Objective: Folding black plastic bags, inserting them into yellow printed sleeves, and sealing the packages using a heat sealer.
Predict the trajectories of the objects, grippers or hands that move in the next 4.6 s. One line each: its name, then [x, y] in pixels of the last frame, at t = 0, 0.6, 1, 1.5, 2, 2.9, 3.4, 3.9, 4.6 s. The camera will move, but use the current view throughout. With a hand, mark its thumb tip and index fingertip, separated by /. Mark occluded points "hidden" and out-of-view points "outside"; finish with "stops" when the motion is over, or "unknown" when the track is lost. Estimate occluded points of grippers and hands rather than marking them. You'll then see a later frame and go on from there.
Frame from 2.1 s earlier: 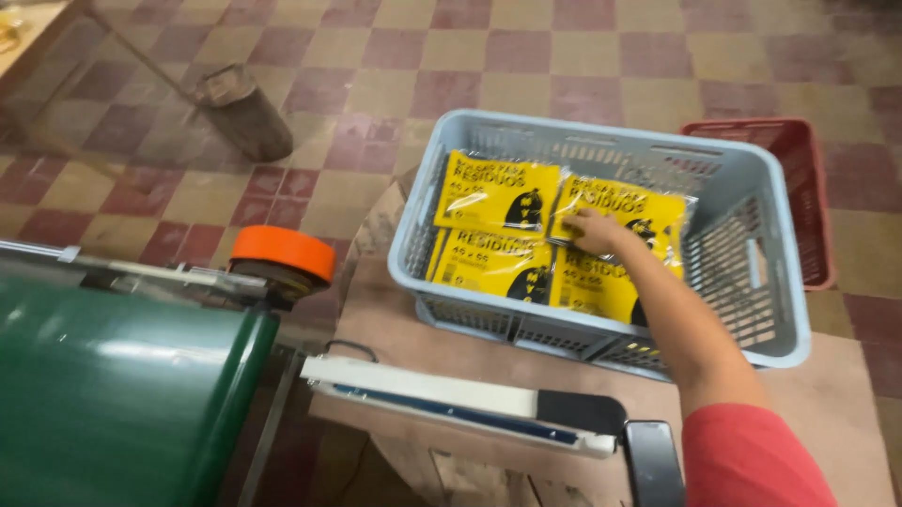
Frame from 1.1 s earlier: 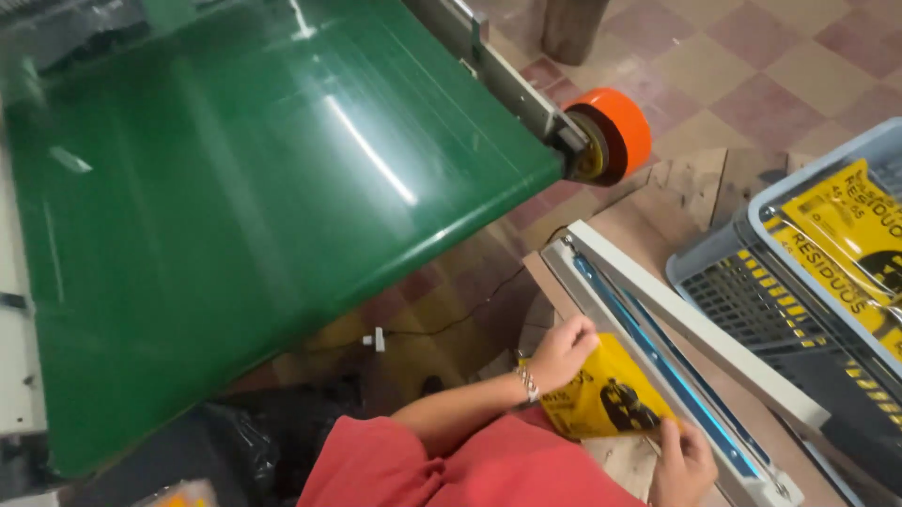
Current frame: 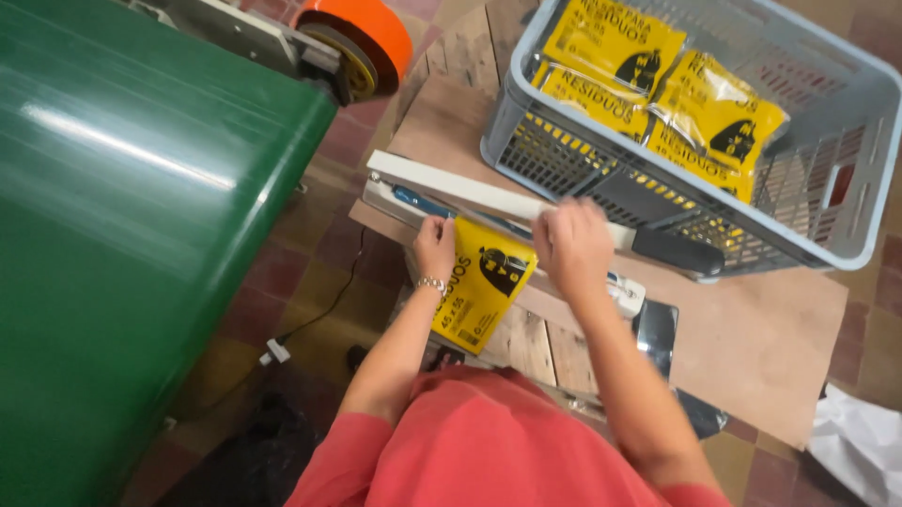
yellow printed package of bags: [483, 286] [485, 282] [486, 281] [486, 278] [486, 282] [369, 347] outside outside hidden
left hand: [452, 223]/[451, 229] [454, 222]/[454, 228] [481, 243]/[466, 236] [485, 253]/[469, 234] [484, 253]/[468, 234] [360, 351]/[340, 327] outside outside outside
right hand: [535, 217]/[545, 215] [534, 212]/[541, 221] [533, 211]/[542, 223] [533, 212]/[542, 226] [532, 210]/[542, 225] [374, 324]/[378, 285] outside outside outside/[225, 489]

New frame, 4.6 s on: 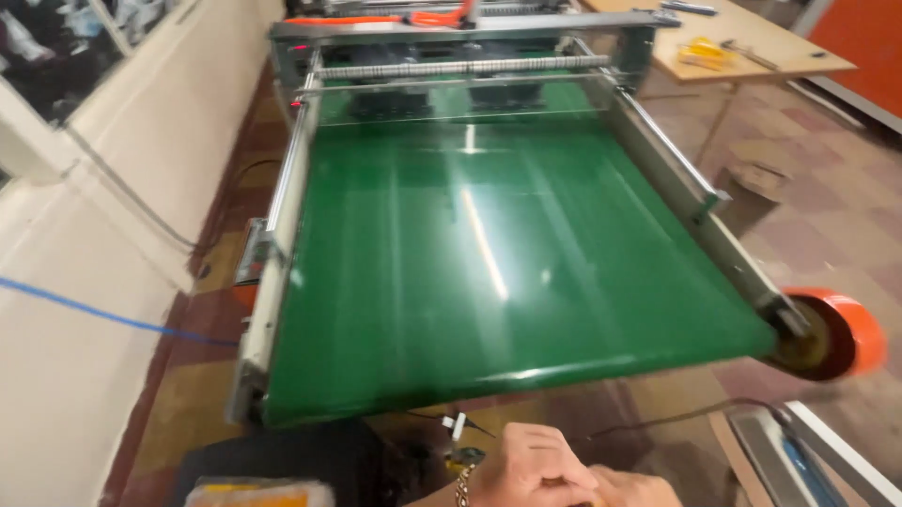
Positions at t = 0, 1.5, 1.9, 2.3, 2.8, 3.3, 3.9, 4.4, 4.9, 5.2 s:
stack of black plastic bags: [505, 96] [505, 96] [505, 96] [505, 96] [505, 96] [505, 96] [564, 248] [588, 226] [582, 243] [564, 254]
left hand: [598, 488]/[590, 481] outside outside outside [585, 499]/[586, 491] [478, 456]/[478, 447] [549, 376]/[551, 360] [563, 330]/[563, 324] [537, 269]/[528, 267] [517, 274]/[514, 272]
right hand: [582, 498]/[585, 487] outside outside outside [597, 491]/[594, 489] [605, 348]/[611, 341] [638, 312]/[655, 317] [664, 300]/[665, 282] [640, 256]/[636, 271] [582, 234]/[610, 224]

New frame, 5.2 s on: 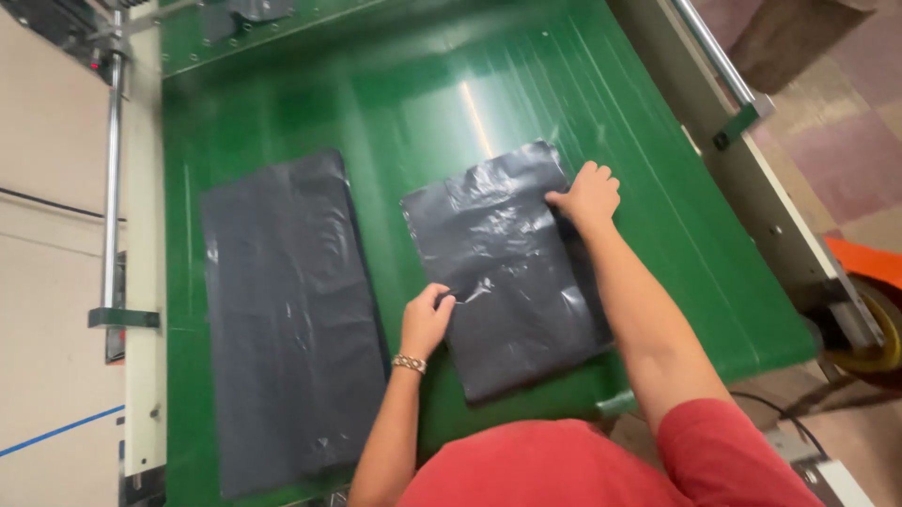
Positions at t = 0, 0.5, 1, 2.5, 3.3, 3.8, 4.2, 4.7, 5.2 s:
stack of black plastic bags: [507, 270] [507, 267] [533, 298] [546, 297] [585, 306] [570, 310] stops
stack of black plastic bags: [293, 321] [293, 321] [293, 321] [293, 321] [293, 321] [285, 324] [282, 314] [315, 324] [345, 278]
left hand: [451, 297]/[450, 290] [446, 287]/[444, 281] [440, 296]/[437, 294] [499, 385]/[497, 387] [525, 295]/[509, 289] [383, 462]/[339, 410] [365, 425]/[350, 410] [266, 475]/[273, 458] [248, 307]/[252, 300]
right hand: [548, 200]/[589, 177] [526, 168]/[538, 161] [618, 281]/[611, 270] [527, 393]/[511, 349] [637, 340]/[643, 331] [389, 402]/[379, 381] [375, 402]/[337, 372] [394, 418]/[388, 396] [412, 285]/[424, 262]

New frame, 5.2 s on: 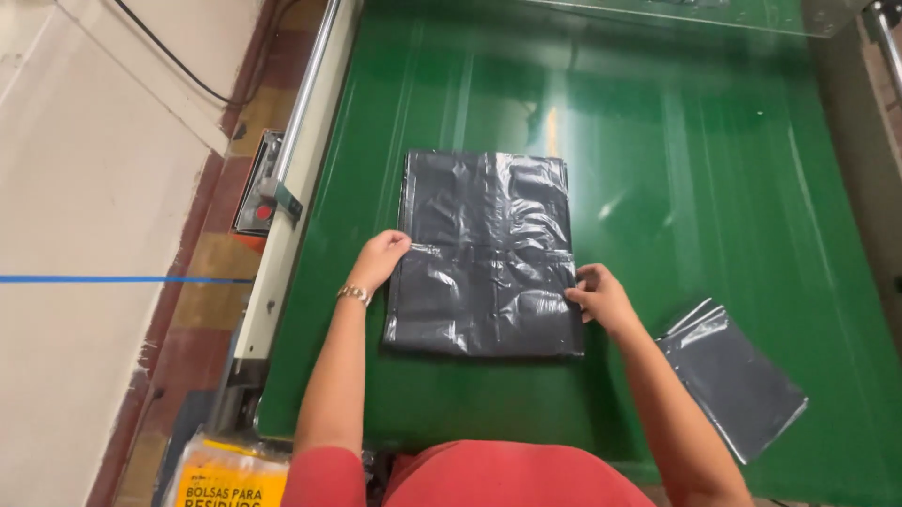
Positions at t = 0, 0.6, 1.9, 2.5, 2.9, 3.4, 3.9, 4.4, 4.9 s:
stack of black plastic bags: [486, 253] [485, 255] [485, 299] [476, 303] [487, 299] [500, 325] [542, 350] [509, 349] [508, 351]
yellow printed sleeve: [233, 479] [233, 479] [233, 479] [233, 479] [233, 479] [233, 479] [233, 479] [233, 479] outside
left hand: [408, 244]/[409, 239] [395, 254]/[398, 246] [380, 249]/[385, 244] [453, 339]/[432, 284] [433, 366]/[423, 368] [458, 297]/[463, 306] [516, 324]/[505, 313] outside outside
right hand: [565, 289]/[579, 272] [532, 206]/[562, 200] [580, 314]/[573, 321] [521, 292]/[543, 256] [452, 377]/[449, 333] [527, 360]/[518, 367] [552, 339]/[568, 292] [520, 352]/[528, 349] [515, 352]/[520, 346]

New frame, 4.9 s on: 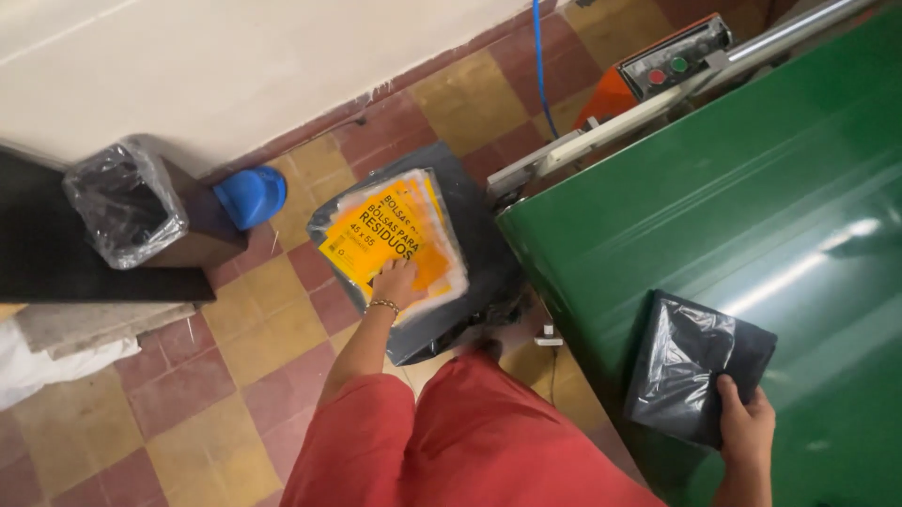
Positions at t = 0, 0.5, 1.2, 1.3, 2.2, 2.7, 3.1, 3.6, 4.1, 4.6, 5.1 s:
stack of black plastic bags: [699, 370] [676, 383] [706, 499] [698, 479] [651, 399] [645, 397] [639, 392] [652, 376] [655, 411] [661, 433] [739, 477]
yellow printed sleeve: [372, 242] [427, 233] [734, 311] [735, 307] [785, 314] [773, 307] [787, 315] [757, 303] [737, 384] [743, 392] [764, 469]
left hand: [426, 288]/[415, 275] [430, 216]/[430, 218] [713, 383]/[711, 366] [721, 377]/[716, 366] [761, 380]/[763, 380] [764, 383]/[764, 382] [770, 398]/[764, 402] [666, 304]/[655, 299] [614, 360]/[602, 360] [656, 375]/[636, 378] [694, 397]/[645, 411]
right hand: [725, 379]/[725, 379] [712, 395]/[709, 395] outside outside/[728, 503] [694, 397]/[697, 394] [688, 384]/[692, 392] [688, 385]/[684, 387] [739, 383]/[729, 379] [693, 457]/[687, 466] [704, 471]/[696, 475] outside

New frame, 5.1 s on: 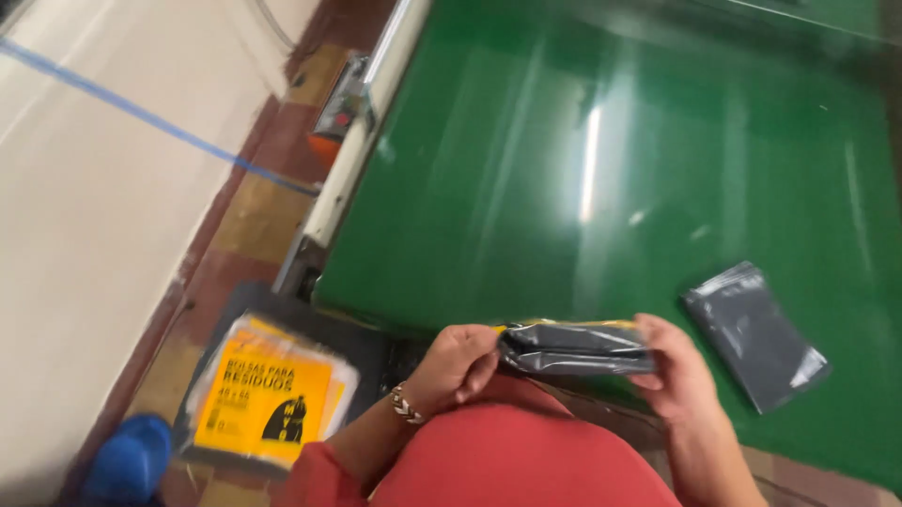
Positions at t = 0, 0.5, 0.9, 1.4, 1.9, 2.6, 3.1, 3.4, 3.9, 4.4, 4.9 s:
stack of black plastic bags: [755, 337] [755, 337] [755, 337] [755, 337] [755, 337] [755, 337] [738, 332] [753, 332] [820, 396] [731, 369] [684, 375]
yellow printed sleeve: [571, 335] [462, 254] [485, 289] stops
yellow printed sleeve: [268, 399] [268, 399] [268, 399] [245, 404] [165, 412] [222, 368] [569, 208] [700, 244] [702, 256] [726, 250] [729, 258]
left hand: [496, 329]/[479, 370] [405, 326]/[421, 338] [328, 404]/[306, 405] [315, 403]/[312, 408] [121, 429]/[127, 433] [214, 388]/[219, 384] [605, 235]/[607, 233] [692, 286]/[685, 286] [680, 319]/[680, 306] [716, 313]/[707, 299] [738, 313]/[729, 314]
right hand: [639, 337]/[647, 345] [593, 227]/[595, 252] [567, 288]/[565, 294] [610, 286]/[608, 285] [671, 282]/[672, 280] [578, 279]/[573, 248] [745, 349]/[785, 319] [748, 346]/[788, 347] [826, 417]/[824, 410] [744, 390]/[744, 363] [698, 361]/[699, 339]

